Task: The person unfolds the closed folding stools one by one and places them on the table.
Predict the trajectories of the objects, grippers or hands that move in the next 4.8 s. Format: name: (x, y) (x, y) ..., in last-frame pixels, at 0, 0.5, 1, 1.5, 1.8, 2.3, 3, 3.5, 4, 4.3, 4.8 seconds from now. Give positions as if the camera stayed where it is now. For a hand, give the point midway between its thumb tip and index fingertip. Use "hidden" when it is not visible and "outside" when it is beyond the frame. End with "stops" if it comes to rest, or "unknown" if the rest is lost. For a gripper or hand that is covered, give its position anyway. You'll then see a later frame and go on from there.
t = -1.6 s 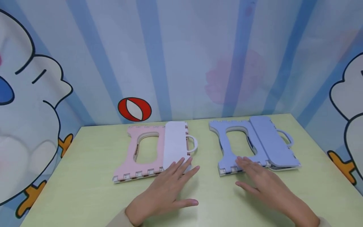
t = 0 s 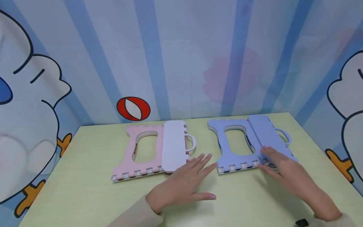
left hand: (214, 174) (220, 173) (229, 172) (228, 169) (229, 167) (233, 166) (235, 166) unknown
right hand: (253, 154) (260, 149) (262, 147) (266, 144) (268, 141) (275, 135) (278, 131) (277, 133) (277, 134) (278, 133) (279, 130)

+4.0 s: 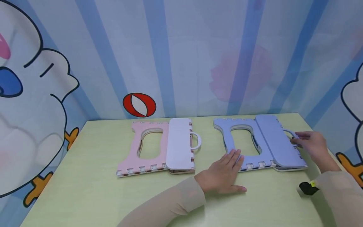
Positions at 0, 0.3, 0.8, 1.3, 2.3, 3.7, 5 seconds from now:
blue folding stool: (261, 142) (262, 142) (263, 141) (263, 138) (263, 132) (261, 124) (250, 121)
right hand: (285, 135) (286, 134) (288, 131) (290, 126) (291, 114) (284, 95) (262, 88)

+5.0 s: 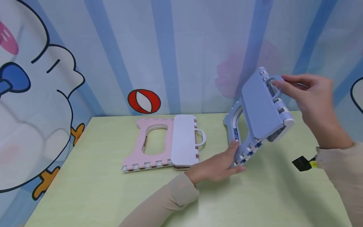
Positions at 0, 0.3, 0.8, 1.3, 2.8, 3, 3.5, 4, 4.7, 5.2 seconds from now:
blue folding stool: (257, 118) (254, 117) (250, 116) (246, 117) (239, 117) stops
right hand: (270, 84) (265, 83) (257, 83) (249, 82) (238, 84) (241, 84) (256, 89) (259, 108) (250, 129) (239, 139)

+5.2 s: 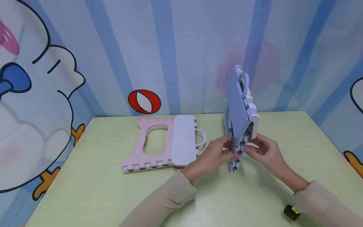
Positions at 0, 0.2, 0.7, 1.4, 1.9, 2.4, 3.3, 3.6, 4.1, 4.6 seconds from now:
right hand: (239, 139) (237, 142) (235, 143) (235, 141) (237, 142) (239, 143) (243, 143) (244, 143) (246, 144) (248, 145)

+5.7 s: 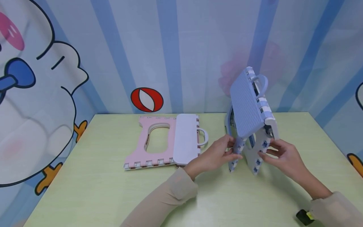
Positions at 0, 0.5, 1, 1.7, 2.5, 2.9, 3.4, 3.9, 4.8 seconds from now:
right hand: (254, 145) (255, 146) (257, 147) (261, 145) (262, 146) (262, 147) (263, 146) (265, 146) (268, 147)

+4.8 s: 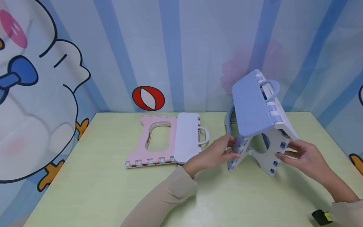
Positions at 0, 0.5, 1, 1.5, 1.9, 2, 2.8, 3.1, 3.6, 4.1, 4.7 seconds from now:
right hand: (270, 147) (271, 146) (272, 145) (273, 145) (274, 145) (274, 145) (275, 145) stops

